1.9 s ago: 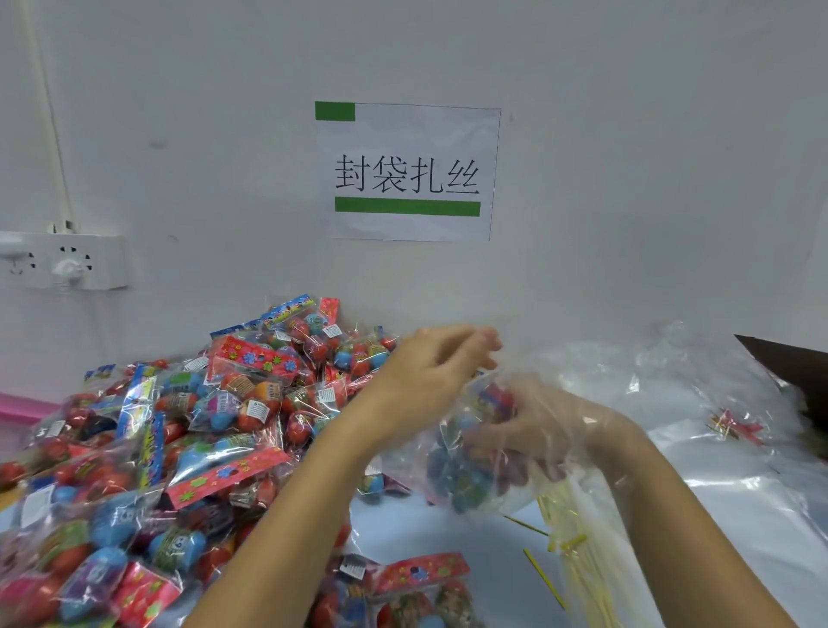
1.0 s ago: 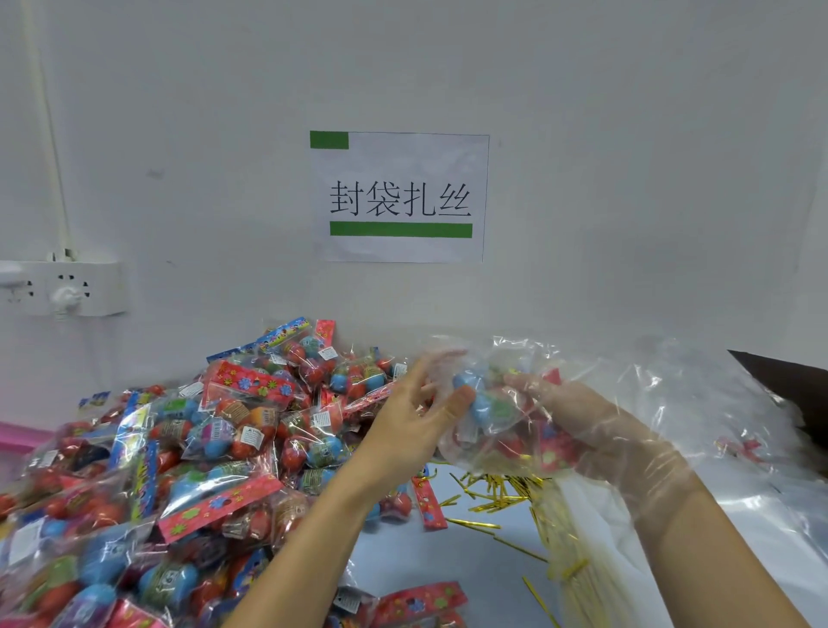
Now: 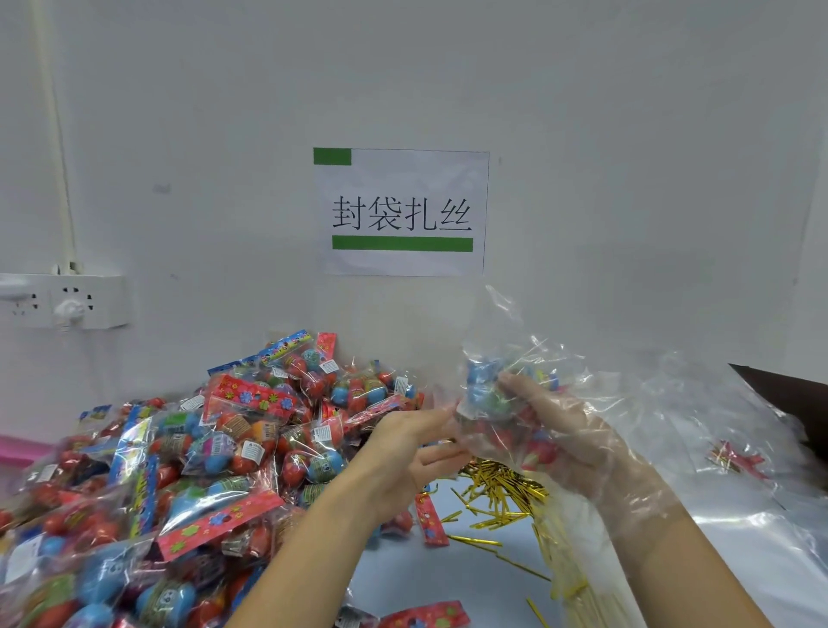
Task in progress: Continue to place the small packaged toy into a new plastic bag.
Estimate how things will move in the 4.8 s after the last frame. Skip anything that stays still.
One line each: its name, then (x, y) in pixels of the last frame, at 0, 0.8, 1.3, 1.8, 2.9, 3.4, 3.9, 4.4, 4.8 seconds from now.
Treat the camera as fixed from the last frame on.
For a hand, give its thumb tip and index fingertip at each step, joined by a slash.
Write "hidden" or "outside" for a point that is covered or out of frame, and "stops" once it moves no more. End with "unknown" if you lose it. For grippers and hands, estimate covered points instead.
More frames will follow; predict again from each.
clear plastic bag: (543, 408) (546, 402) (547, 417) (484, 463) (494, 479) (491, 492) (500, 496) (495, 498) (516, 562)
bunch of toy egg packets: (511, 412) (511, 389) (518, 405) (453, 485) (483, 519) (483, 535) (496, 537) (495, 532) outside
left hand: (460, 412)/(473, 419) (532, 449)/(534, 470) (495, 378)/(488, 389) (470, 389)/(477, 398) (515, 376)/(493, 367) (511, 381)/(517, 397) (503, 378)/(513, 393) (488, 376)/(498, 389) (475, 384)/(487, 390)
right hand: (493, 384)/(495, 397) (518, 372)/(502, 353) (511, 374)/(485, 376) (458, 472)/(438, 470) (482, 390)/(505, 428) (476, 447)/(481, 455) (477, 455)/(469, 462) (494, 503)/(488, 494) (472, 430)/(474, 460)

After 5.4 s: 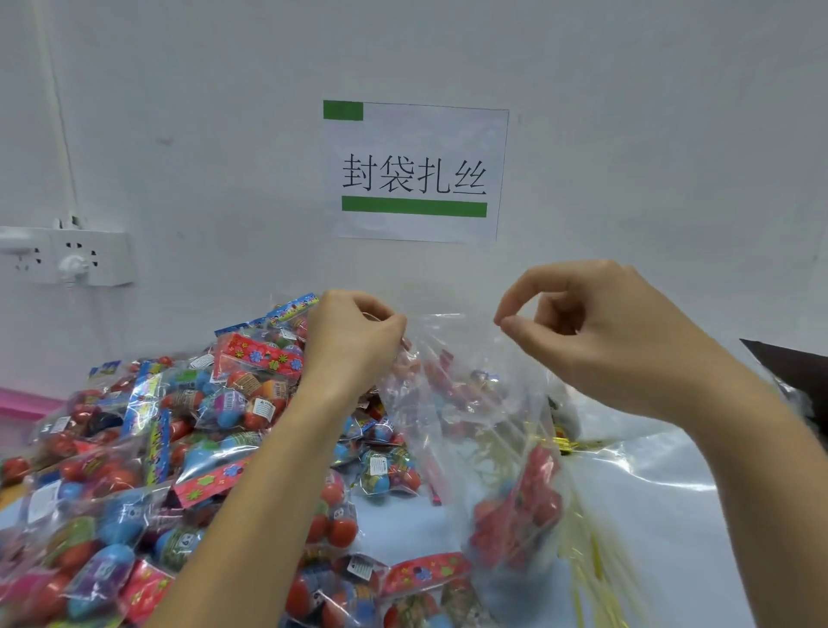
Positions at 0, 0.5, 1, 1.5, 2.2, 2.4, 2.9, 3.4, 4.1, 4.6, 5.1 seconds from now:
clear plastic bag: (479, 440) (475, 415) (482, 407) (479, 426) (509, 424) (508, 426) (493, 438) (500, 440) (501, 428) (495, 441) (497, 477)
bunch of toy egg packets: (515, 518) (479, 459) (466, 448) (451, 466) (474, 459) (475, 460) (456, 488) (466, 488) (474, 470) (480, 481) (483, 503)
left hand: (395, 317)/(405, 331) (368, 304)/(374, 307) (383, 277)/(389, 290) (451, 322)/(455, 307) (419, 418)/(429, 430) (409, 400)/(430, 411) (392, 415)/(407, 419) (425, 439)/(438, 437) (435, 424)/(428, 430) (405, 428)/(418, 399) (342, 419)/(335, 377)
right hand: (499, 322)/(494, 327) (540, 357)/(534, 367) (544, 326)/(533, 333) (552, 354)/(545, 384) (586, 371)/(577, 396) (578, 377)/(573, 405) (585, 399)/(584, 412) (592, 356)/(600, 405) (553, 348)/(567, 395) (566, 363)/(543, 376) (590, 357)/(619, 413)

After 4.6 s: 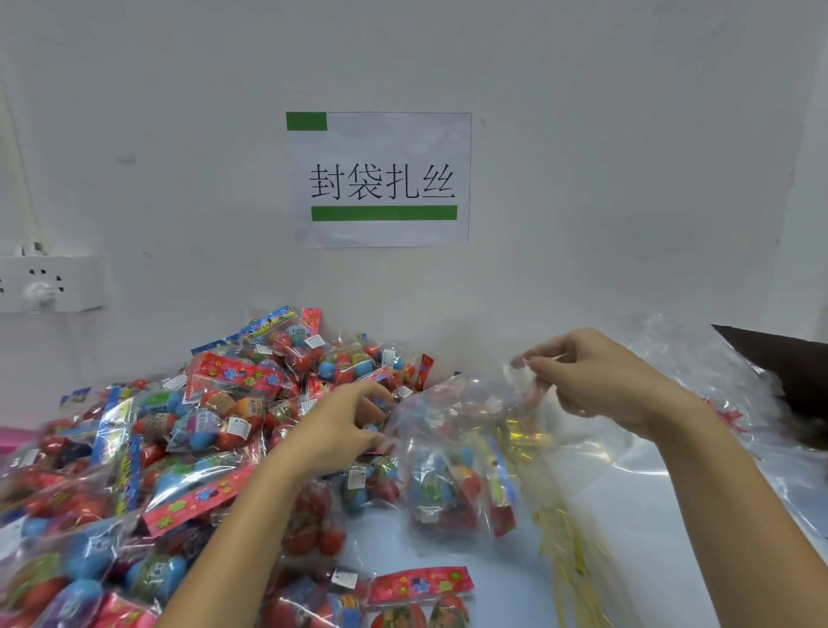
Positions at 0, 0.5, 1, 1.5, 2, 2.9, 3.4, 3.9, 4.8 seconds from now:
clear plastic bag: (455, 447) (458, 484) stops
bunch of toy egg packets: (455, 486) (460, 507) stops
toy egg packet with red header: (292, 418) (301, 422) (320, 396) (394, 348) (447, 361) (478, 365) (485, 362) (474, 380) (459, 404)
toy egg packet with red header: (224, 403) (224, 403) (224, 403) (224, 403) (230, 395) (397, 342) (449, 358) (446, 347) (449, 371)
left hand: (382, 437)/(394, 407) (320, 431)/(312, 390) (353, 408)/(306, 376) (395, 306)/(409, 343) (240, 410)/(205, 413) (374, 344)/(361, 316) (423, 350)/(417, 330) (419, 334)/(416, 337) (441, 345)/(412, 319)
right hand: (535, 361)/(514, 376) (558, 354)/(588, 407) (560, 287)/(571, 315) (397, 373)/(393, 339) (456, 356)/(477, 381) (484, 353)/(483, 345) (468, 358)/(461, 357) (470, 350)/(451, 345) (456, 358)/(444, 362)

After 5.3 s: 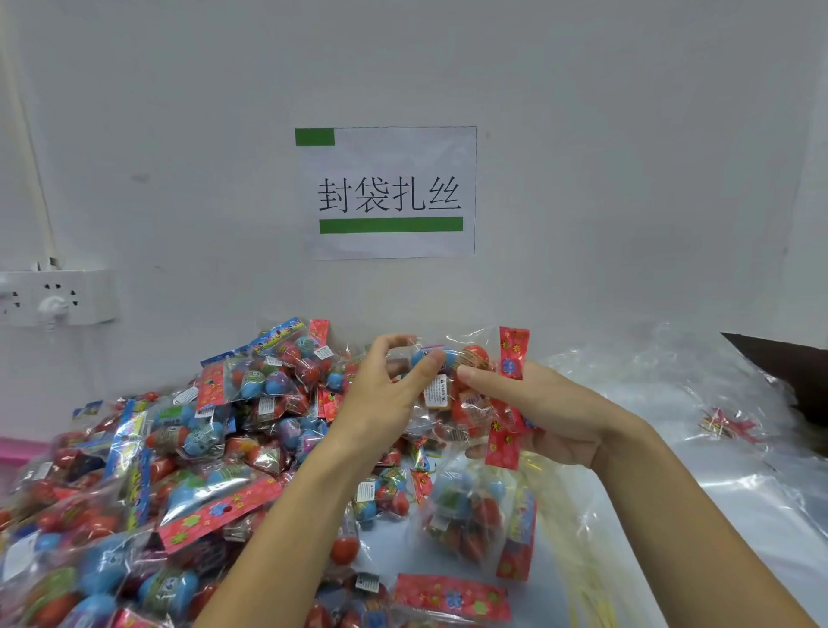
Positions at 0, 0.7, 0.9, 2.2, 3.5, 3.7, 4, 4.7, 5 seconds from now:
clear plastic bag: (475, 505) (475, 505) (475, 505) (482, 487) (481, 472) (483, 472) (481, 474) (475, 492) (468, 495)
bunch of toy egg packets: (472, 521) (472, 521) (472, 521) (472, 521) (474, 515) (474, 512) (472, 512) (466, 516) (452, 512)
toy egg packet with red header: (472, 421) (673, 352) (714, 356) (573, 394) (563, 377) (559, 388) (561, 399) (542, 438) (522, 449)
toy egg packet with red header: (459, 378) (690, 304) (737, 307) (568, 349) (575, 332) (569, 345) (564, 357) (531, 377) (517, 390)
left hand: (446, 349)/(426, 335) (568, 413)/(550, 385) (658, 427)/(618, 400) (474, 420)/(513, 371) (478, 396)/(491, 418) (489, 398)/(505, 371) (467, 386)/(480, 349) (487, 383)/(530, 351) (484, 383)/(527, 340)
right hand: (456, 372)/(433, 370) (656, 299)/(646, 302) (693, 300)/(697, 308) (573, 361)/(543, 350) (574, 342)/(543, 342) (567, 357)/(538, 351) (542, 375)/(538, 364) (492, 399)/(500, 414) (479, 421)/(472, 427)

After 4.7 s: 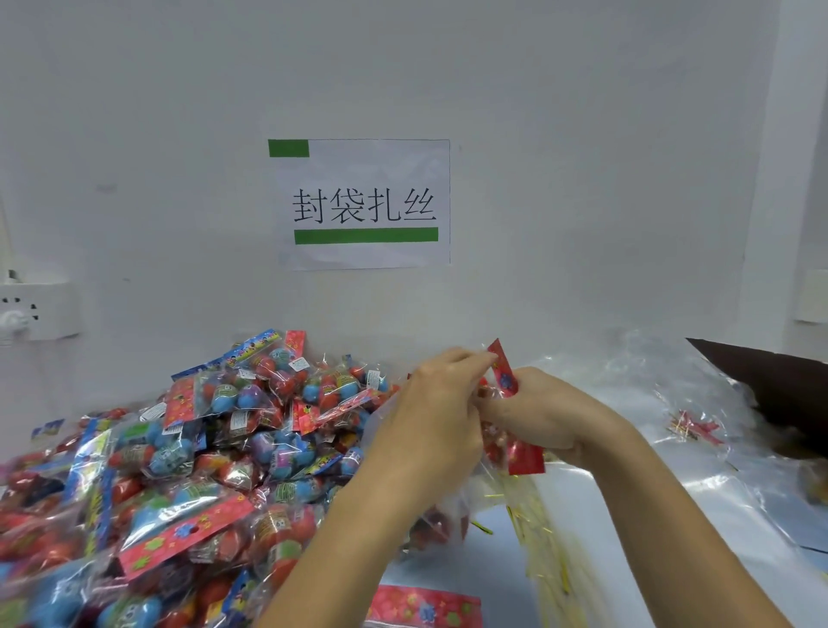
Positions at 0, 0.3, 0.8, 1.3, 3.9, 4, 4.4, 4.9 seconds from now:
clear plastic bag: (440, 505) (434, 508) (413, 477) (415, 487) (453, 467) (443, 467) (446, 467) (440, 479)
bunch of toy egg packets: (435, 528) (422, 525) (405, 510) (403, 512) (418, 514) (417, 507) (423, 512) (428, 524)
toy egg packet with red header: (511, 447) (493, 458) (474, 420) (467, 447) hidden (443, 443) (431, 452) (427, 467)
toy egg packet with red header: (494, 388) (483, 401) (461, 382) (464, 395) hidden (449, 421) (427, 429) (422, 445)
left hand: (457, 393)/(498, 361) (454, 394)/(495, 350) (411, 363)/(434, 348) (449, 378)/(471, 321) (472, 370)/(482, 363) (412, 385)/(425, 375) (380, 424)/(387, 466) (385, 424)/(378, 464)
right hand: (462, 409)/(471, 423) (450, 431)/(445, 437) (450, 383)/(441, 391) (431, 413)/(424, 423) unknown

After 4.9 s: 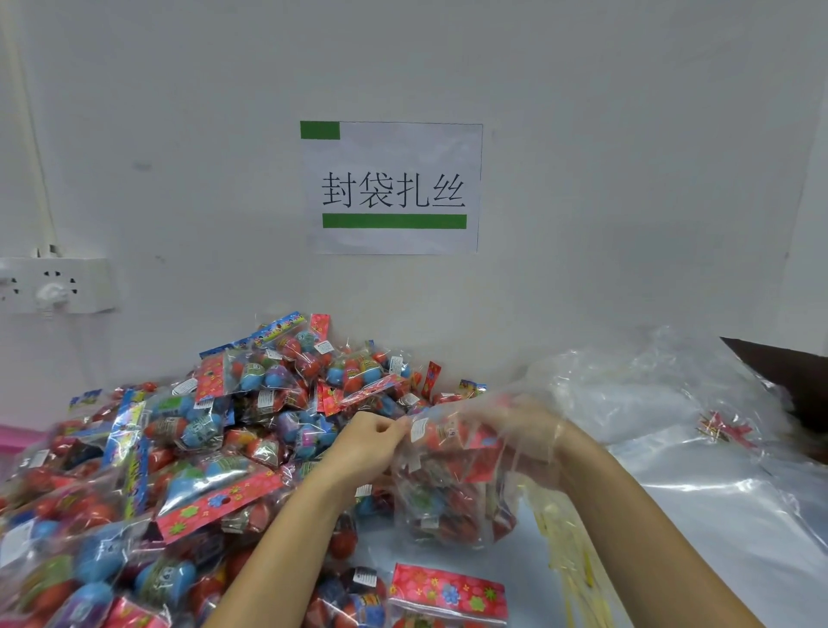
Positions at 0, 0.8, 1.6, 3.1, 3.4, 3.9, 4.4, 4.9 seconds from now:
clear plastic bag: (466, 466) (461, 455) (434, 433) (460, 451) (449, 441) (458, 445) (455, 447) (460, 431)
bunch of toy egg packets: (450, 510) (451, 500) (428, 481) (464, 497) (460, 495) (467, 496) (464, 497) (464, 474)
toy egg packet with red header: (453, 453) (455, 455) (431, 445) (468, 467) (461, 464) (468, 466) (465, 467) (467, 441)
toy egg packet with red header: (448, 431) (455, 433) (412, 416) (443, 443) (439, 447) (442, 445) (435, 446) (434, 426)
left hand: (410, 410)/(403, 448) (458, 412)/(471, 382) (387, 389)/(397, 389) (388, 481)/(433, 456) (433, 498)/(435, 455) (447, 505)/(442, 455) (439, 483)/(435, 434) (416, 355)/(410, 361)
right hand: (453, 428)/(460, 443) (458, 403)/(454, 432) (471, 427)/(481, 432) (520, 515)/(499, 496) (509, 473)/(515, 476) (522, 497)/(512, 482) (526, 491)/(518, 488) (517, 400)/(515, 410)

